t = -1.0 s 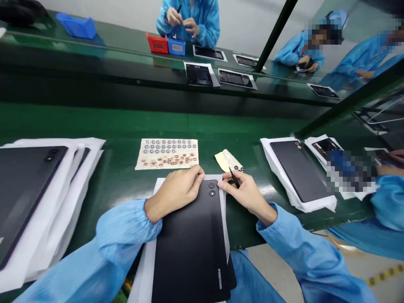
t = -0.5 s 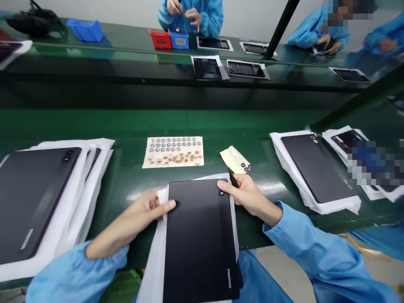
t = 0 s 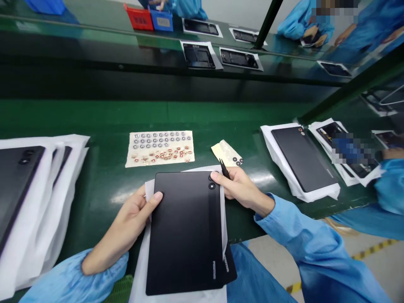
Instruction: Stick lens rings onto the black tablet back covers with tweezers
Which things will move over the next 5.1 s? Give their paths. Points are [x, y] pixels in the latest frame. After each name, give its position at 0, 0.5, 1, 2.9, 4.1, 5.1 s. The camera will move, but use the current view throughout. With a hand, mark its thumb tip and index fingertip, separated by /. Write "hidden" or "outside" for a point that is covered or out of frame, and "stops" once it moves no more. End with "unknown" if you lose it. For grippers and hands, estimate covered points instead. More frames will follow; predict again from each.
black tablet back cover: [185, 230] [184, 224] [181, 233] [7, 208] stops
white protective sheet: [143, 248] [144, 241] [137, 257] [26, 219] stops
black tweezers: [225, 170] [226, 174] [228, 169] [219, 192] [212, 179] [231, 172]
left hand: [162, 193]/[167, 178] [164, 190]/[168, 178] [161, 191]/[166, 175] [174, 215]/[179, 201] [202, 182]/[204, 184] [186, 150]/[189, 152]
right hand: [210, 175]/[218, 185] [207, 184]/[213, 185] [209, 174]/[217, 182] [222, 198]/[218, 191] [214, 184]/[216, 183] [228, 172]/[228, 167]

